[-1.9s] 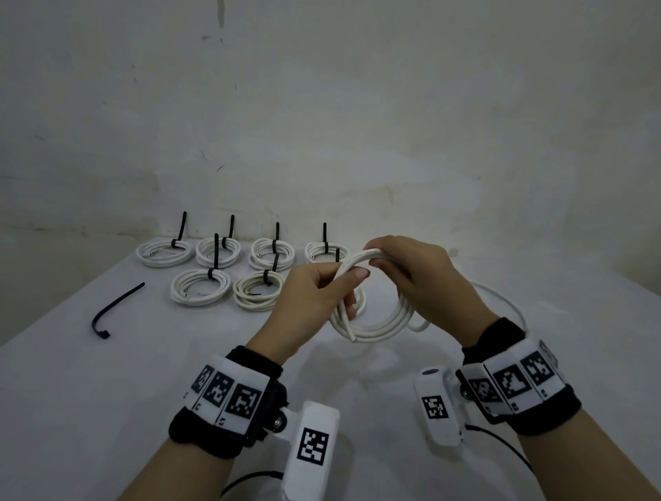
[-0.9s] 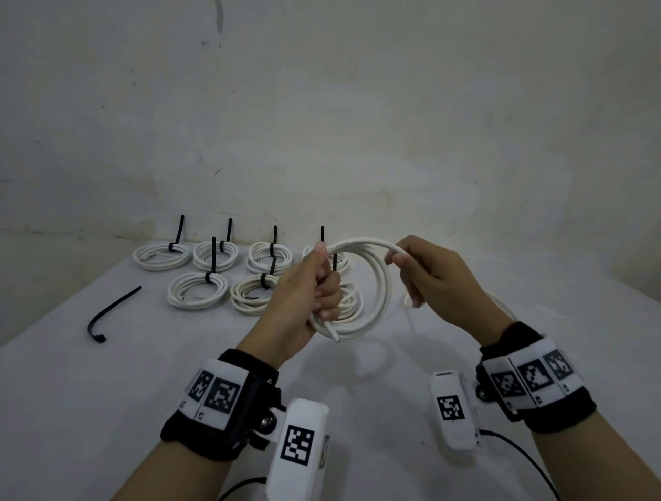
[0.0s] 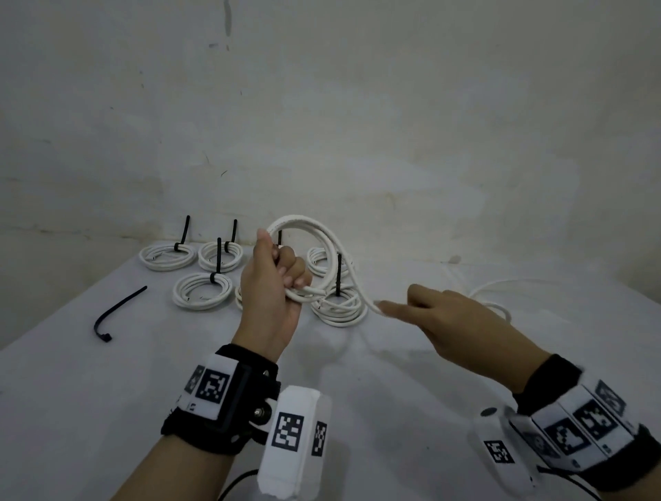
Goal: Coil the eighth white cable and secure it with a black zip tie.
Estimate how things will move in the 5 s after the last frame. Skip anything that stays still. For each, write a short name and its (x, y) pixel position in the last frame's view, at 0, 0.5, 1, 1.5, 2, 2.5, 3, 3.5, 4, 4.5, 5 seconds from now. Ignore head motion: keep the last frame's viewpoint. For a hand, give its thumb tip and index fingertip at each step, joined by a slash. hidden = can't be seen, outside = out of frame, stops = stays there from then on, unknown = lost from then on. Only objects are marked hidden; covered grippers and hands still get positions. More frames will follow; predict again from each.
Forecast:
white cable coil: (304, 258) (356, 286) (390, 327) (363, 296) (321, 266) (351, 285) (390, 327) (384, 307) (383, 301) (372, 289) (374, 278)
left hand: (262, 230)/(275, 255) (336, 247)/(340, 284) (367, 261)/(368, 309) (335, 252)/(334, 280) (277, 234)/(292, 253) (337, 247)/(343, 280) (368, 264)/(376, 304) (353, 260)/(344, 292) (344, 254)/(349, 282) (314, 245)/(333, 276) (332, 247)/(339, 273)
right hand: (424, 322)/(380, 305) (363, 332)/(372, 319) (369, 293)/(387, 285) (469, 252)/(463, 252) (462, 299)/(441, 301) (380, 329)/(368, 336) (368, 295)/(387, 285) (413, 259)/(411, 264) (434, 254)/(427, 269) (405, 279)/(398, 270) (393, 266)/(394, 258)

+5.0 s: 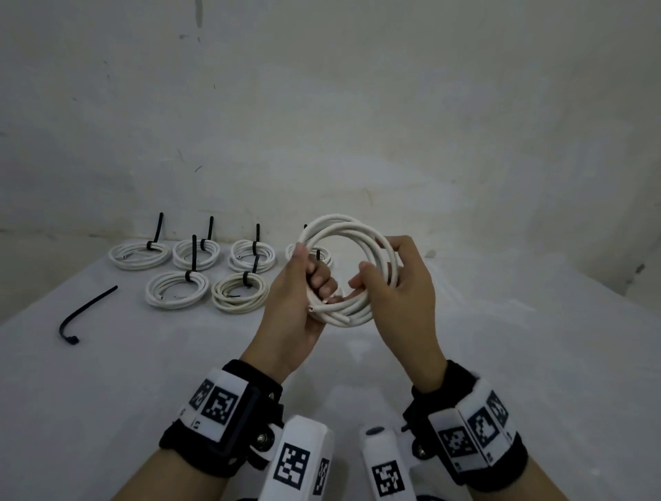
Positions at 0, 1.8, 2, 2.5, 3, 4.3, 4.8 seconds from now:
white cable coil: (348, 271) (341, 308) (341, 307) (347, 302) (343, 310) (335, 328) (348, 314)
black zip tie: (82, 309) (90, 306) (135, 275) (327, 304) (341, 294) (349, 265) (350, 263)
left hand: (306, 241)/(313, 267) (66, 316)/(63, 327) (130, 290)/(134, 297) (325, 327)/(331, 326) (331, 315)/(350, 310) (347, 261)/(337, 244) (357, 248)/(349, 233)
right hand: (366, 259)/(367, 251) (372, 268)/(360, 296) (370, 268)/(359, 297) (376, 261)/(364, 295) (359, 269)/(343, 288) (359, 250)/(359, 236) (357, 252)/(356, 243)

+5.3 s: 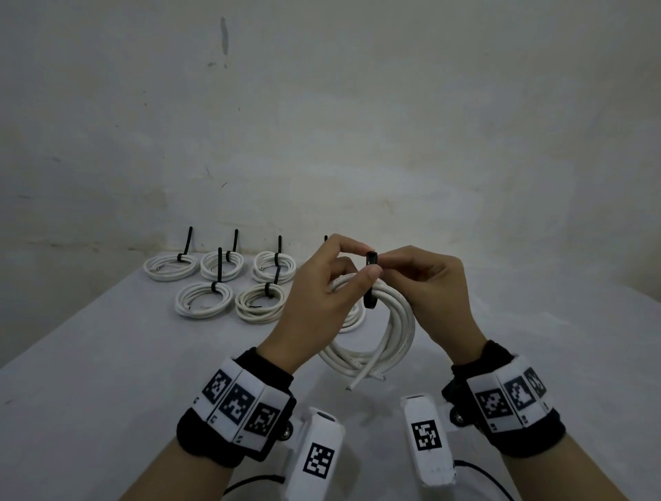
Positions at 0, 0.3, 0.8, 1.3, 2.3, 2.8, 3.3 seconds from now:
white cable coil: (368, 327) (358, 324) (367, 331) (354, 333) (337, 278) (223, 276) (147, 293)
black zip tie: (371, 280) (371, 279) (386, 252) (370, 254) (363, 214) (247, 230) (167, 265)
left hand: (379, 263)/(372, 253) (383, 261)/(372, 257) (392, 275)/(379, 269) (377, 280)/(365, 273) (316, 266)/(323, 265) (190, 257)/(183, 253) (119, 284)/(113, 283)
right hand: (378, 266)/(374, 256) (377, 263)/(387, 248) (402, 201)/(405, 210) (375, 225)/(379, 236) (370, 232)/(347, 241) (313, 305)/(300, 308) (291, 382)/(271, 355)

